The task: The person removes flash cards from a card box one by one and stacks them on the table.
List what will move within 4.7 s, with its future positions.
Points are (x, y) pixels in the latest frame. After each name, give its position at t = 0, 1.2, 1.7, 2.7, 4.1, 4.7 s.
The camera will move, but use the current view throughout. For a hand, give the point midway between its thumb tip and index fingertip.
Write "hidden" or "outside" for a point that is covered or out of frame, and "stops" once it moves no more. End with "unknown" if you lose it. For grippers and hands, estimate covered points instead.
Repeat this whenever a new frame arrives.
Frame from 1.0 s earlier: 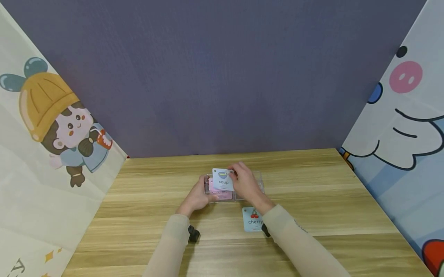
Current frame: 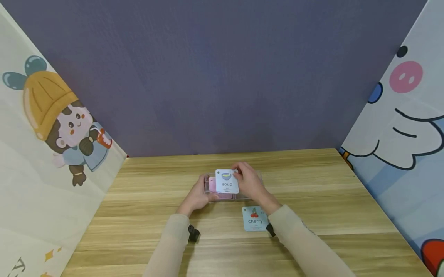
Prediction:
light blue soup flash card: (227, 181) (231, 184) (232, 185) (237, 188) (243, 193) (245, 195)
right hand: (235, 173) (240, 174) (241, 175) (246, 178) (252, 183) (255, 185)

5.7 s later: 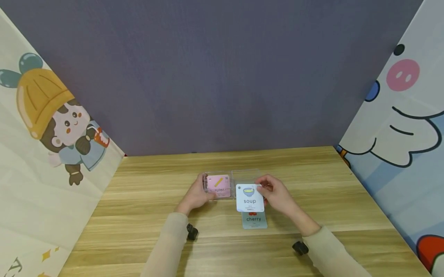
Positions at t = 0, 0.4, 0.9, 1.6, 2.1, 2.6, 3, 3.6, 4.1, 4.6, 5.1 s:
light blue soup flash card: (250, 198) (251, 201) (252, 205) (253, 210) (254, 213) (254, 214) (254, 214) (254, 215) stops
right hand: (259, 188) (260, 190) (261, 195) (261, 199) (261, 202) (261, 203) (261, 204) (261, 206) (261, 207) (260, 207) (260, 204)

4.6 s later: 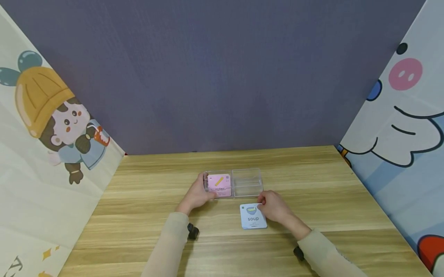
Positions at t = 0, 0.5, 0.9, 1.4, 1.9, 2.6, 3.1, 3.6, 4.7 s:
right hand: (261, 207) (260, 203) (256, 198) (253, 193) (250, 188) (246, 183) (243, 180) (240, 177) (236, 174)

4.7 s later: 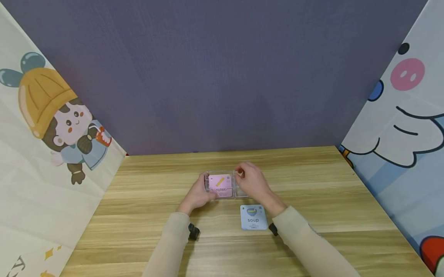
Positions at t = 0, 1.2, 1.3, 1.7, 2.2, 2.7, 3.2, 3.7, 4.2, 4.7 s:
right hand: (237, 174) (231, 174) (231, 174) (230, 175) (229, 177) (228, 178) (228, 180) (229, 179) (229, 177) (229, 175)

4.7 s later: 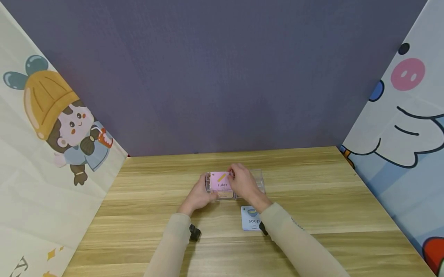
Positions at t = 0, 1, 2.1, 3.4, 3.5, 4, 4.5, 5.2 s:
pink ruler flash card: (221, 182) (222, 179) (226, 179) (229, 180) (230, 180) (234, 180) (236, 180) (239, 181)
right hand: (229, 175) (230, 173) (233, 171) (239, 170) (240, 170) (243, 170) (246, 171) (249, 171)

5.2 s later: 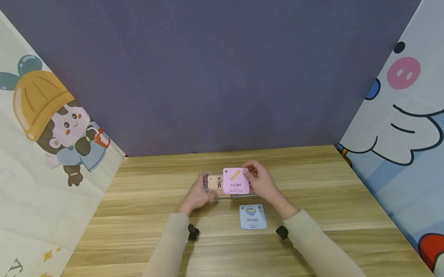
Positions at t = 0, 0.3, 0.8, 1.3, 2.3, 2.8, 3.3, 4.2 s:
pink ruler flash card: (236, 181) (236, 182) (238, 183) (239, 184) (243, 186) (246, 190) (248, 194) (248, 199)
right hand: (246, 171) (246, 172) (248, 174) (249, 175) (253, 176) (256, 181) (258, 185) (258, 189)

